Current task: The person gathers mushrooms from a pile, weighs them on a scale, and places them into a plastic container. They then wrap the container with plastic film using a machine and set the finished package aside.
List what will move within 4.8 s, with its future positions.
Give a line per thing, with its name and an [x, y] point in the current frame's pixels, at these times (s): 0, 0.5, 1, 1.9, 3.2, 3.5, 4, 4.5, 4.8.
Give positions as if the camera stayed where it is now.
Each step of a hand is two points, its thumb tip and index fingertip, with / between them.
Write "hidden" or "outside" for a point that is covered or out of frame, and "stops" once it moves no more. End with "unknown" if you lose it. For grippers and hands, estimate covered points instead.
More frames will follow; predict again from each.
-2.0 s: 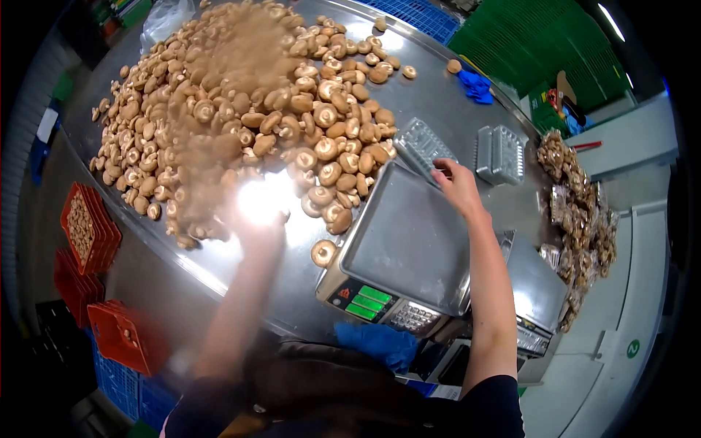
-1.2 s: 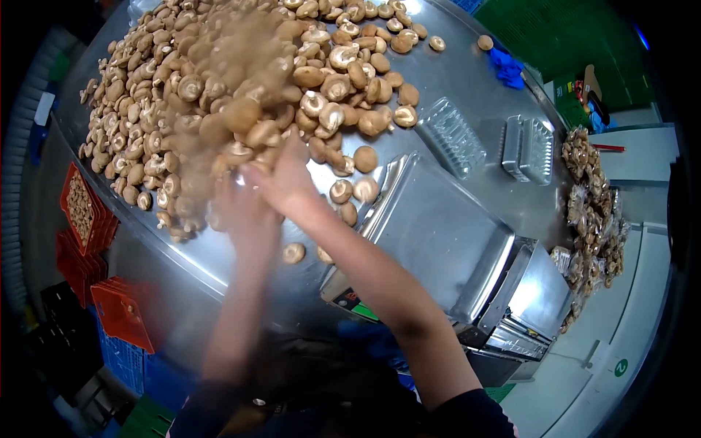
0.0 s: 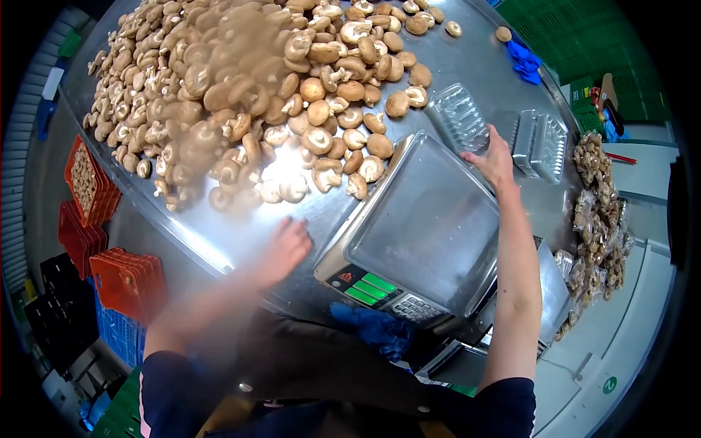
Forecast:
clear plastic tray: [459, 119] [447, 136] [269, 261] [252, 178] [422, 243] stops
large brown mushroom: hidden hidden hidden hidden hidden hidden [231, 216] [411, 238] [409, 242]
large brown mushroom: hidden hidden hidden hidden hidden hidden [318, 312] [454, 273] [461, 293]
left hand: [296, 253]/[306, 239] [288, 213]/[240, 138] [228, 270]/[233, 268] [217, 204]/[215, 185] [308, 214]/[301, 195] [256, 213]/[255, 202] [225, 221]/[251, 206] [430, 275]/[448, 251] [434, 278]/[452, 247]
right hand: [466, 154]/[490, 124] [433, 188]/[459, 119] [297, 270]/[300, 250] [296, 193]/[293, 174] [323, 200]/[329, 171] [298, 195]/[308, 176] [324, 321]/[327, 303] [428, 300]/[437, 299] [456, 307]/[465, 302]

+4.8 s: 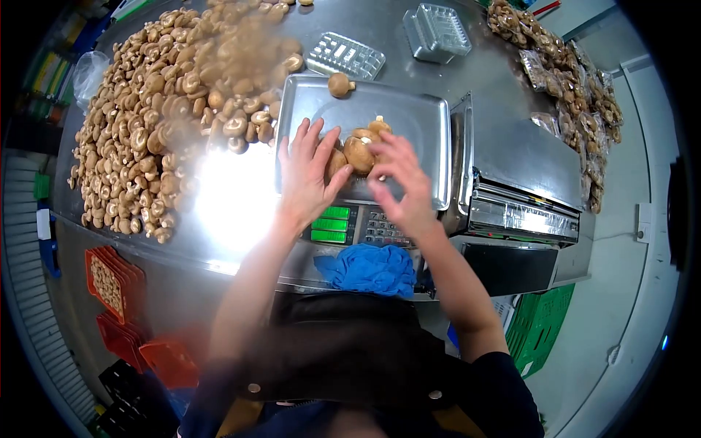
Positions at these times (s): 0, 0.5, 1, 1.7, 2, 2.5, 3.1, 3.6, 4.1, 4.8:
clear plastic tray: [353, 155] [353, 155] [353, 155] [353, 155] [353, 155] [353, 155] [353, 155] [353, 155] [352, 164] [531, 161]
round brown mushroom: [341, 84] [334, 80] [359, 128] [355, 148] [355, 148] [355, 148] [355, 148] [355, 148] [365, 147] [570, 164]
brown mushroom with white stem: [379, 128] [379, 128] [379, 128] [379, 128] [385, 129] [395, 130] [410, 132] [384, 153] [387, 152] [557, 159]
large brown mushroom: [334, 163] [331, 166] [328, 166] [324, 165] [324, 165] [324, 165] [324, 165] [324, 165] [326, 170] [521, 160]
large brown mushroom: [360, 151] [360, 151] [360, 151] [360, 151] [364, 169] [364, 176] [364, 179] [364, 179] [370, 175] [560, 178]
left hand: [345, 167]/[335, 129] [362, 179]/[330, 125] [370, 182]/[337, 125] [331, 180]/[299, 120] [363, 167]/[345, 115] [370, 181]/[355, 140] [364, 172]/[345, 123] [207, 189]/[202, 183] [302, 178]/[304, 167] [522, 170]/[517, 158]
right hand: [372, 175]/[375, 165] [331, 95]/[324, 77] [351, 129]/[349, 122] [406, 118]/[400, 104] [359, 193]/[386, 125] [351, 199]/[379, 141] [411, 144]/[412, 131] [414, 165]/[416, 154] [406, 169]/[406, 156] [564, 175]/[561, 164]

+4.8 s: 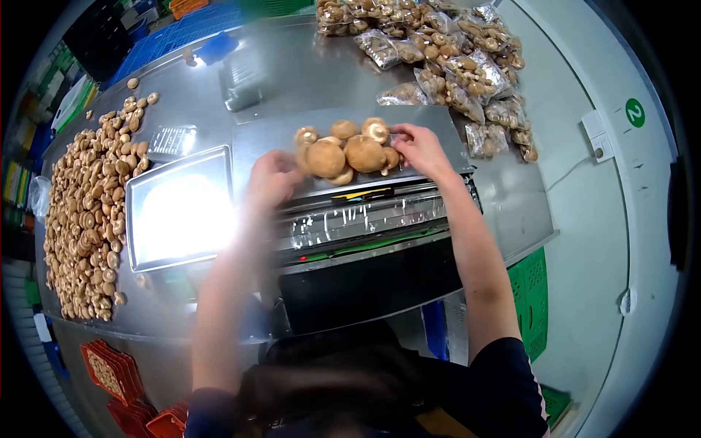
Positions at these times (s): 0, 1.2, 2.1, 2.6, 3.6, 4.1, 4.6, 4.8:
clear plastic tray: [345, 152] [356, 158] [284, 323] [291, 325] [366, 400] [352, 391] [456, 40] hidden
round brown mushroom: [344, 130] [372, 130] hidden hidden hidden hidden hidden hidden
brown mushroom with white stem: [376, 130] [390, 136] hidden hidden hidden hidden hidden hidden
large brown mushroom: [365, 153] [381, 160] hidden hidden hidden hidden hidden hidden
left hand: [297, 174]/[293, 163] [331, 174]/[304, 139] [236, 299]/[244, 318] [234, 316]/[243, 327] [358, 362]/[344, 354] [355, 414]/[370, 398] [182, 321]/[177, 309] [147, 316]/[131, 303]
right hand: [392, 144]/[388, 133] [398, 151]/[408, 134] [458, 264]/[461, 285] [346, 317]/[348, 312] [347, 381]/[332, 374] [387, 332]/[367, 313] [486, 90]/[469, 80] [334, 83]/[330, 78]

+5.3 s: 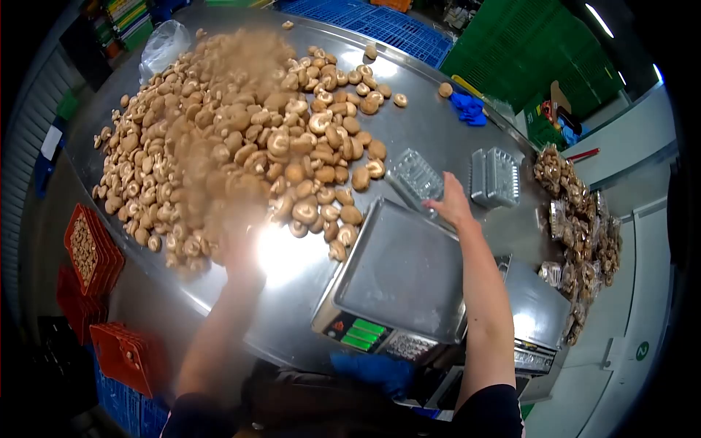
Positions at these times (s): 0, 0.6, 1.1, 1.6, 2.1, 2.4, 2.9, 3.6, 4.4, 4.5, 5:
clear plastic tray: [417, 182] [410, 160] [258, 309] [252, 222] [256, 261] [267, 257] [277, 219] [366, 275] [403, 283] stops
left hand: [259, 246]/[259, 233] [267, 254]/[245, 219] [221, 315]/[227, 316] [225, 233]/[227, 225] [223, 272]/[223, 263] [237, 263]/[241, 258] [253, 225]/[254, 216] [326, 273]/[330, 262] [402, 289]/[407, 261] [414, 296]/[423, 270] [406, 290]/[414, 255]
right hand: [427, 203]/[445, 173] [404, 193]/[426, 149] [285, 303]/[281, 300] [281, 227]/[279, 218] [288, 270]/[288, 261] [301, 273]/[301, 266] [311, 222]/[316, 210] [405, 292]/[415, 278] [421, 304]/[461, 280] [414, 303]/[450, 275] [435, 300]/[457, 271]

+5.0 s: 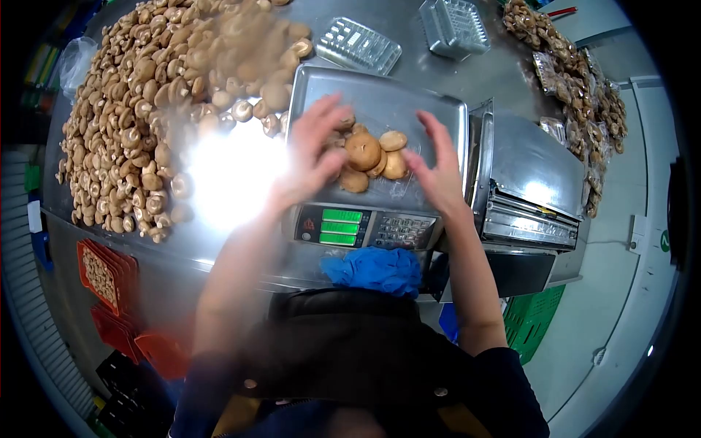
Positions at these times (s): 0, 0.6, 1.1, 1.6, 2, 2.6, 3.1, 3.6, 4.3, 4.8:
clear plastic tray: [361, 159] [361, 159] [361, 159] [361, 159] [361, 159] [361, 159] [361, 159] [364, 155] [484, 155] [555, 184]
small brown mushroom: hidden hidden hidden hidden [207, 127] [298, 157] [407, 201] [401, 188] [519, 191] [573, 206]
left hand: [346, 153]/[346, 109] [335, 193]/[366, 119] [350, 188]/[361, 110] [283, 96]/[270, 69] [244, 120]/[245, 96] [277, 156]/[275, 129] [314, 141]/[312, 122] [305, 135]/[310, 130] [456, 145]/[452, 134] [535, 179]/[529, 170]
right hand: [397, 159]/[417, 117] [364, 188]/[381, 129] [357, 190]/[365, 128] [400, 164]/[423, 127] [421, 175]/[422, 156] [387, 194]/[394, 163] [402, 210]/[418, 185] [409, 188]/[431, 169] [523, 180]/[527, 165] [579, 195]/[576, 188]

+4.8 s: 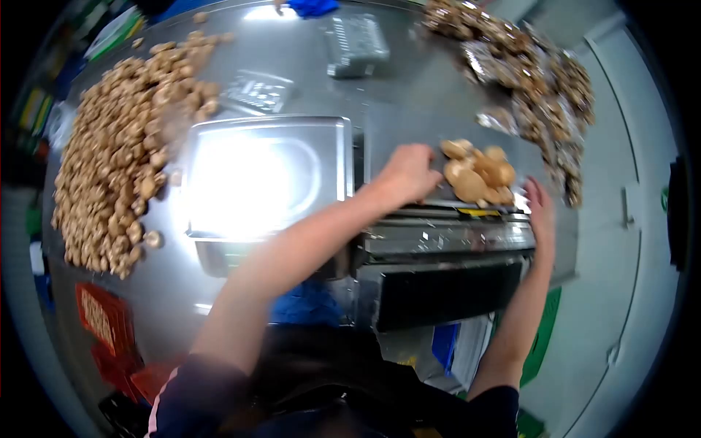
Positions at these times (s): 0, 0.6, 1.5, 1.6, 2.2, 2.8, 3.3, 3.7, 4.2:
clear plastic tray: [257, 92] [253, 94] [140, 223] [150, 258] [152, 189] [152, 204] [195, 194] [263, 192] [235, 193]
left hand: [434, 176]/[430, 168] [163, 257]/[163, 254] [115, 233]/[112, 225] [124, 264]/[127, 265] [128, 215]/[130, 210] [128, 235]/[125, 224] [149, 226]/[148, 207] [190, 206]/[185, 191] [158, 237]/[147, 227]
right hand: [526, 181]/[524, 174] [259, 105]/[265, 83] [124, 222]/[131, 220] [137, 222]/[148, 234] [158, 182]/[156, 177] [154, 192]/[159, 182] [206, 189]/[209, 170] [287, 200]/[294, 180] [195, 206]/[186, 189]

